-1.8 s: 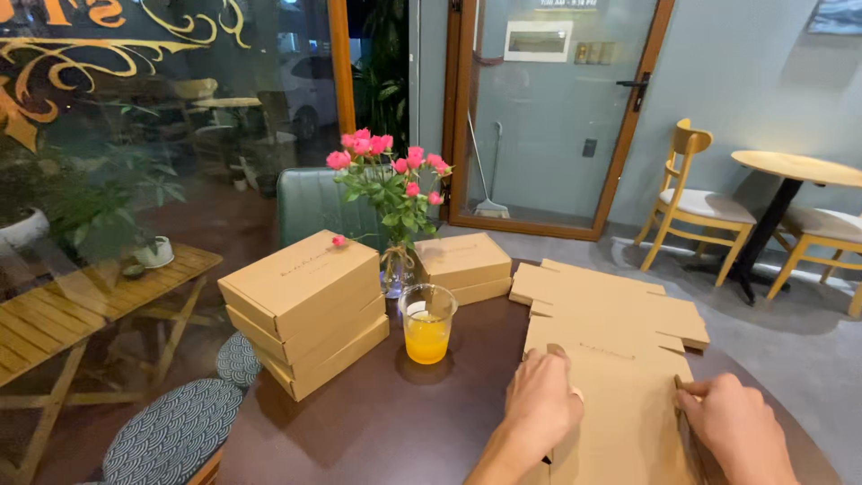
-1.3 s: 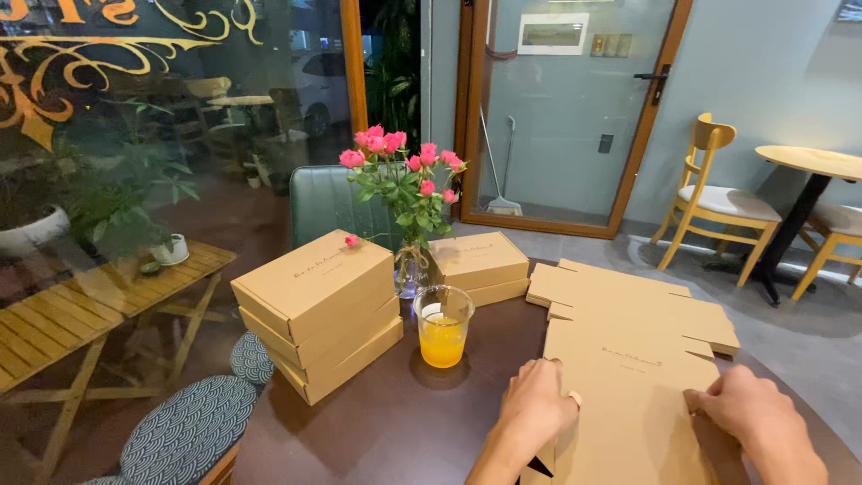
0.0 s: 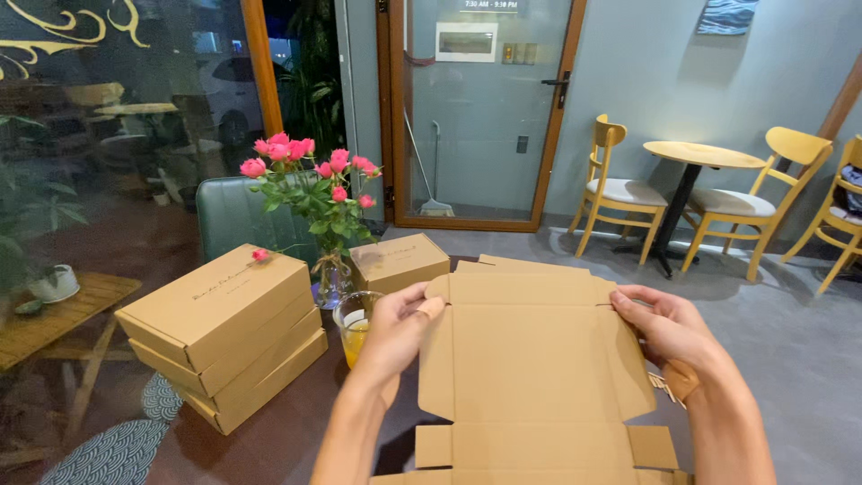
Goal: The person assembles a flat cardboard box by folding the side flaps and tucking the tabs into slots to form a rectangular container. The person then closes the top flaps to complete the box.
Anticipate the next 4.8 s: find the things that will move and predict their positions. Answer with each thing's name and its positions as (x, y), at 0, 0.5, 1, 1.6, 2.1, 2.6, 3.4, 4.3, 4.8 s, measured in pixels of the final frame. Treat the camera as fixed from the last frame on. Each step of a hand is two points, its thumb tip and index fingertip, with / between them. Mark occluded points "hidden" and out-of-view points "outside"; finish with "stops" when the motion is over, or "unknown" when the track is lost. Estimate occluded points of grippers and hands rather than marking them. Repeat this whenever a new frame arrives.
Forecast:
brown foldable cardboard mailer box: (539, 411) (540, 424) (543, 436) (543, 414) (535, 295) (530, 283) (532, 280) (535, 266) (535, 266)
left hand: (444, 302)/(434, 279) (467, 326)/(469, 288) (466, 340)/(471, 301) (442, 305)/(458, 282) (423, 290)/(428, 271) (440, 278)/(429, 263) (467, 310)/(464, 293) (471, 297)/(465, 289) (467, 297)/(456, 285)
right hand: (611, 292)/(606, 296) (583, 317)/(580, 287) (592, 331)/(610, 315) (658, 301)/(691, 294) (712, 282)/(759, 290) (696, 267)/(720, 258) (635, 278)/(645, 264) (635, 273)/(653, 252) (636, 270)/(664, 243)

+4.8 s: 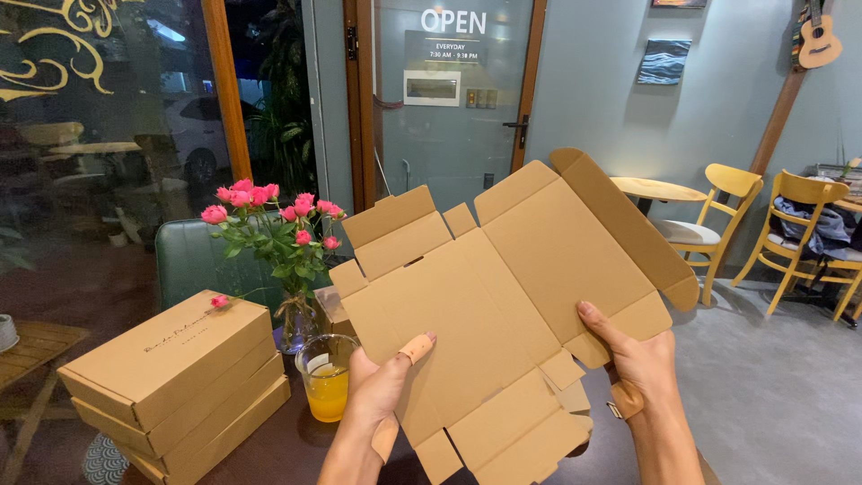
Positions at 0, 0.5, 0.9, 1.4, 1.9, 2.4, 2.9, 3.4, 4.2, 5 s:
brown foldable cardboard mailer box: (492, 307) (478, 320) (484, 295) (489, 291) (488, 291) (488, 286) (478, 277) (483, 278) (479, 283) (449, 318)
left hand: (428, 340)/(418, 328) (432, 336)/(420, 323) (426, 327)/(415, 314) (426, 331)/(411, 312) (425, 329)/(415, 313) (431, 328)/(402, 302) (420, 321)/(397, 307) (423, 330)/(404, 312) (426, 328)/(404, 313) (409, 332)/(387, 322)
right hand: (582, 308)/(606, 282) (548, 316)/(563, 333) (565, 311)/(573, 296) (560, 305)/(554, 299) (541, 322)/(544, 304) (542, 318)/(561, 282) (549, 296)/(544, 295) (523, 324)/(527, 302) (520, 321)/(549, 285) (503, 336)/(531, 335)

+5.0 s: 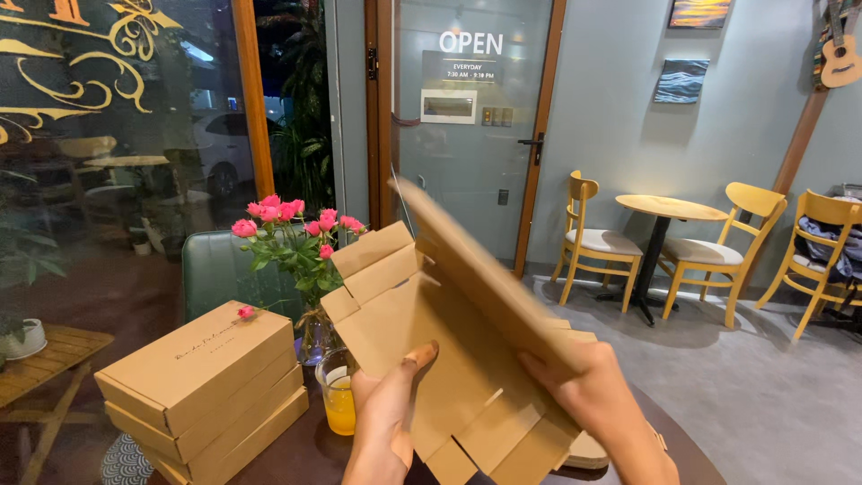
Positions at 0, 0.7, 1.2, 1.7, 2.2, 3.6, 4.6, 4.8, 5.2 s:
brown foldable cardboard mailer box: (471, 337) (509, 353) (526, 423) (537, 394) (457, 297) (524, 313) (520, 315) stops
left hand: (432, 350)/(410, 338) (323, 319)/(409, 292) (412, 365)/(451, 359) (431, 376)/(411, 336) (434, 346)/(417, 338) (497, 397)/(473, 320) (482, 352)/(464, 296) (492, 349)/(457, 296) (504, 366)/(446, 293)
right hand: (525, 356)/(553, 355) (580, 352)/(573, 334) (590, 412)/(577, 388) (613, 368)/(607, 380) (567, 331)/(560, 321) (576, 349)/(583, 360) (604, 307)/(562, 327) (609, 297)/(611, 370) (596, 314)/(567, 312)

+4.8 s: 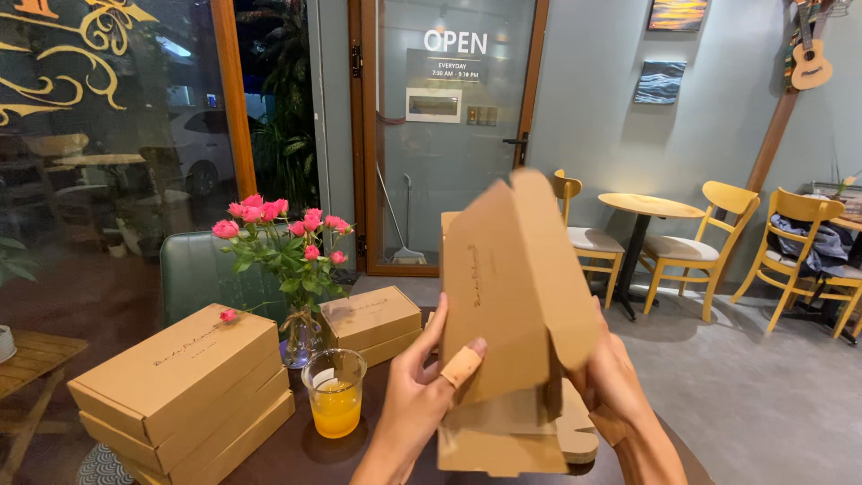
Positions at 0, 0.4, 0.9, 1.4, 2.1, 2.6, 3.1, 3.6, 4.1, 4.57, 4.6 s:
brown foldable cardboard mailer box: (501, 317) (504, 317) (492, 314) (495, 315) (501, 328) (484, 310) (465, 319) (461, 285) (461, 248) (472, 238) (472, 236)
left hand: (480, 346)/(444, 293) (492, 363)/(433, 291) (478, 365)/(429, 293) (488, 366)/(436, 295) (506, 408)/(442, 304) (484, 378)/(424, 294) (439, 330)/(450, 348) (424, 323)/(444, 348) (402, 351)/(415, 313) (422, 344)/(429, 310) (423, 339)/(434, 310)
right hand: (593, 293)/(596, 365) (581, 309)/(552, 308) (553, 317)/(543, 295) (542, 315)/(535, 292) (546, 318)/(542, 307) (586, 302)/(531, 295) (538, 340)/(540, 275) (532, 340)/(547, 272) (511, 335)/(543, 262) (518, 333)/(555, 260) (518, 333)/(555, 261)

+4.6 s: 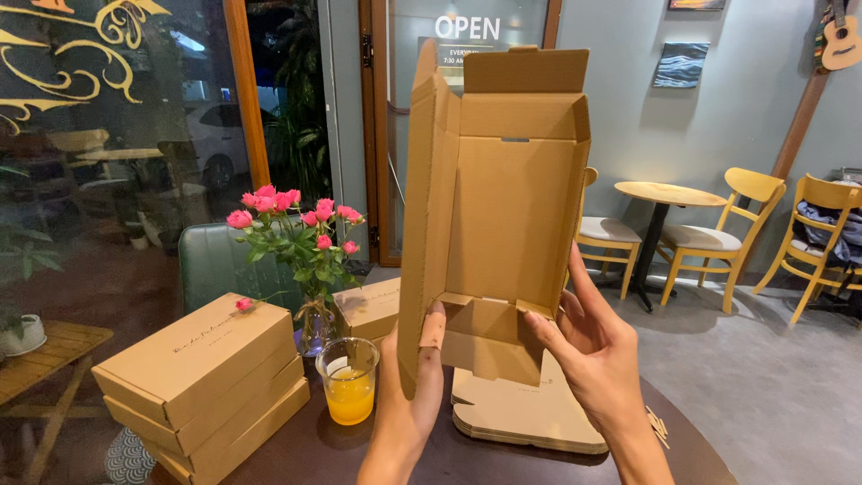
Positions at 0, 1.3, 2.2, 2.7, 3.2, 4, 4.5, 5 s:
brown foldable cardboard mailer box: (485, 222) (466, 239) (458, 251) (453, 265) (454, 274) (455, 287) (465, 259) (489, 236)
left hand: (435, 327)/(446, 298) (423, 302)/(466, 318) (422, 309)/(418, 280) (411, 303)/(437, 334) (412, 305)/(417, 284) (405, 312)/(381, 346) (426, 296)/(445, 306) (457, 307)/(479, 303)
right hand: (532, 321)/(570, 247) (533, 328)/(564, 259) (537, 329)/(532, 263) (537, 334)/(523, 261) (518, 353)/(524, 259) (504, 372)/(529, 267) (526, 323)/(550, 273) (537, 304)/(584, 255)

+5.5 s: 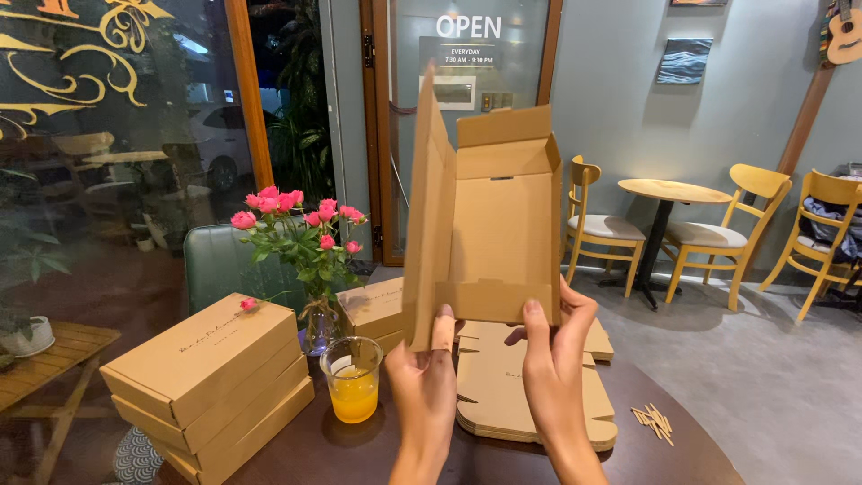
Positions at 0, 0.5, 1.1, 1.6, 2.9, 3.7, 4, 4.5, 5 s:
brown foldable cardboard mailer box: (482, 232) (481, 221) (470, 223) (470, 226) (440, 259) (442, 252) (456, 244) (440, 264) (445, 243)
left hand: (445, 310)/(454, 308) (429, 317)/(427, 301) (437, 314)/(412, 290) (433, 313)/(399, 290) (443, 326)/(441, 345) (432, 324)/(434, 313) (435, 320)/(441, 317) (426, 324)/(427, 319) (426, 323)/(431, 317)
right hand: (536, 304)/(548, 290) (506, 316)/(509, 298) (496, 328)/(505, 331) (490, 335)/(501, 335) (471, 348)/(472, 336) (443, 365)/(464, 358) (448, 359)/(468, 343) (436, 369)/(457, 369) (442, 366)/(469, 360)

